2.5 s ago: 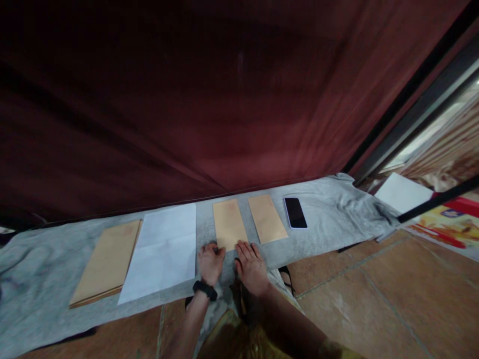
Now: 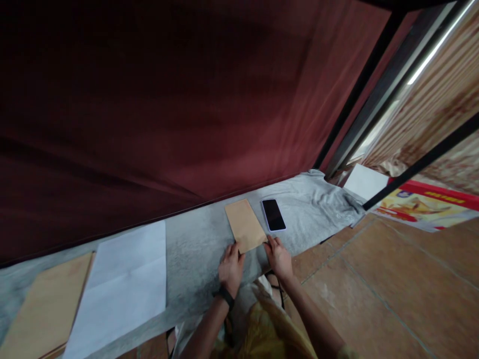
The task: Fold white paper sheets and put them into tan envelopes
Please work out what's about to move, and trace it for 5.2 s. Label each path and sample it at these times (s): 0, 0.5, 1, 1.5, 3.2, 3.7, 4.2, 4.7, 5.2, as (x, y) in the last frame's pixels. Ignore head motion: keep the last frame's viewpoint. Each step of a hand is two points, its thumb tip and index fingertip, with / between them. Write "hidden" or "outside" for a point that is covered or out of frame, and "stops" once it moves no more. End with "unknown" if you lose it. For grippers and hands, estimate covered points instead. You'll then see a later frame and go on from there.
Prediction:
white paper sheet: (123, 282) (123, 282) (123, 282) (123, 282) (120, 287) (140, 285) (161, 227) (200, 264) (206, 278)
left hand: (242, 256)/(242, 245) (242, 254)/(244, 249) (243, 262)/(247, 252) (155, 307)/(145, 291) (155, 316)/(133, 303) (83, 349)/(80, 333) (107, 255)/(107, 255) (166, 294)/(176, 287) (169, 312)/(186, 291)
right hand: (267, 245)/(266, 238) (267, 243)/(266, 239) (269, 245)/(269, 238) (229, 269)/(225, 264) (143, 262)/(145, 265) (161, 259)/(165, 255) (190, 219)/(189, 215) (227, 260)/(224, 257) (239, 278)/(226, 272)

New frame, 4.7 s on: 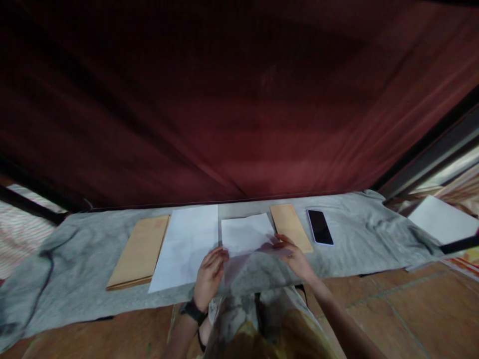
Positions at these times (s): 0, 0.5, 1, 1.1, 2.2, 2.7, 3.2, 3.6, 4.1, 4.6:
white paper sheet: (250, 249) (251, 263) (249, 244) (249, 242) stops
left hand: (222, 264)/(230, 262) (220, 280)/(234, 268) (227, 259)/(222, 248) (227, 256)/(220, 243) (227, 252)/(222, 238) (241, 246)/(242, 233) (246, 246)/(244, 233) (242, 249)/(235, 235) (247, 261)/(247, 245) (246, 261)/(244, 244)
right hand: (275, 253)/(273, 250) (281, 275)/(270, 264) (277, 256)/(275, 248) (277, 254)/(276, 244) (269, 250)/(267, 240) (251, 246)/(245, 234) (253, 247)/(251, 234) (258, 247)/(260, 233) (249, 241)/(249, 229) (249, 239)/(249, 227)

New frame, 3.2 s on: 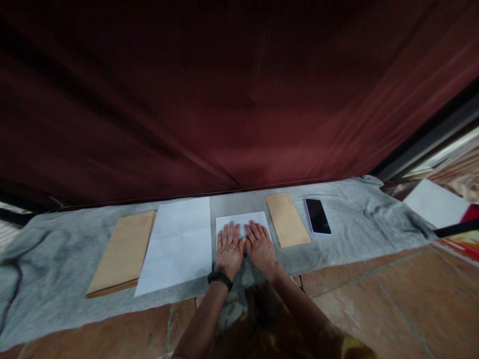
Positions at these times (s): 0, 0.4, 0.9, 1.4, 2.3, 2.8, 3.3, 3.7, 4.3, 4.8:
left hand: (241, 240)/(239, 226) (236, 243)/(229, 229) (242, 256)/(241, 239) (241, 255)/(238, 238) (244, 231)/(239, 219) (236, 230)/(225, 219) (245, 257)/(242, 240) (239, 259)/(241, 241) (244, 260)/(240, 242) (243, 260)/(242, 242)
right hand: (248, 240)/(246, 227) (254, 240)/(255, 226) (244, 235)/(244, 222) (244, 233)/(244, 220) (250, 234)/(249, 221) (249, 233)/(249, 220) (249, 232)/(250, 219) (245, 258)/(242, 243) (263, 265)/(260, 247) (247, 238)/(244, 227)

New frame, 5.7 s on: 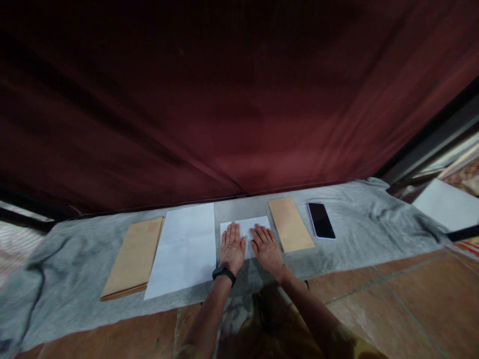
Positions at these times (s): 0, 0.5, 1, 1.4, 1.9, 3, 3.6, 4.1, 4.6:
white paper sheet: (246, 236) (246, 237) (247, 237) (247, 238) (246, 239) (247, 238) (247, 237) (248, 237) (234, 235)
left hand: (243, 239)/(238, 226) (239, 240)/(235, 227) (245, 237)/(241, 225) (237, 253)/(237, 239) (245, 270)/(237, 251) (250, 272)/(245, 252) (232, 260)/(227, 247) (230, 248)/(226, 244) (244, 268)/(237, 262)
right hand: (253, 242)/(251, 230) (250, 237)/(250, 225) (251, 237)/(251, 225) (252, 237)/(251, 224) (253, 237)/(253, 225) (267, 267)/(263, 251) (251, 263)/(244, 252) (251, 265)/(245, 253) (256, 252)/(245, 242)

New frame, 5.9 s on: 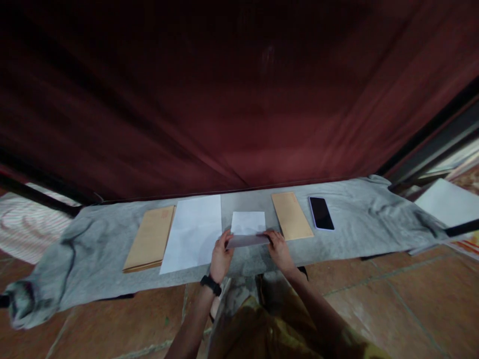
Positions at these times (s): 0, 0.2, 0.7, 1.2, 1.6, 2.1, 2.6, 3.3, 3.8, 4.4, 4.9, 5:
white paper sheet: (249, 229) (249, 227) (247, 214) (248, 225) (248, 223) (248, 225) (249, 228) (247, 222) stops
left hand: (231, 248)/(231, 231) (232, 239)/(232, 227) (228, 228)/(232, 222) (233, 238)/(234, 233) (235, 233)/(228, 223) (233, 239)/(235, 237) (228, 248)/(239, 237) (232, 228)/(228, 224) (234, 228)/(230, 223) (234, 229)/(234, 225) stops
right hand: (271, 242)/(262, 234) (268, 238)/(264, 236) (266, 222)/(261, 216) (267, 231)/(264, 226) (265, 227)/(266, 219) (267, 232)/(263, 229) (270, 239)/(261, 233) (266, 225)/(265, 221) (265, 226)/(266, 218) stops

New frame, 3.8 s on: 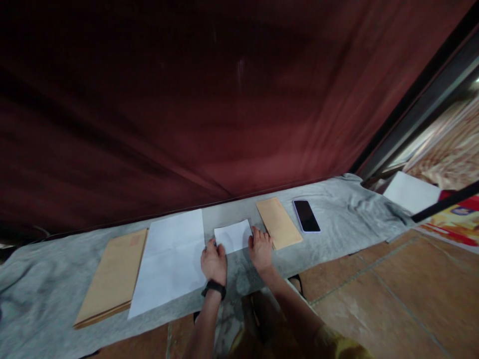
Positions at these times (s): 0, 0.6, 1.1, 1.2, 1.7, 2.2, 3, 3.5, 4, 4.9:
left hand: (219, 246)/(215, 240) (220, 247)/(219, 242) (221, 246)/(219, 242) (221, 246)/(220, 242) (220, 248)/(220, 243) (221, 251)/(220, 243) (240, 267)/(240, 251) (238, 270)/(226, 253) (244, 265)/(242, 249) (243, 262)/(242, 248)
right hand: (253, 238)/(253, 229) (252, 240)/(248, 230) (251, 240)/(248, 230) (251, 240)/(249, 229) (251, 240)/(248, 231) (250, 240)/(249, 232) (234, 252)/(229, 245) (247, 259)/(244, 242) (249, 253)/(245, 241) (249, 250)/(245, 239)

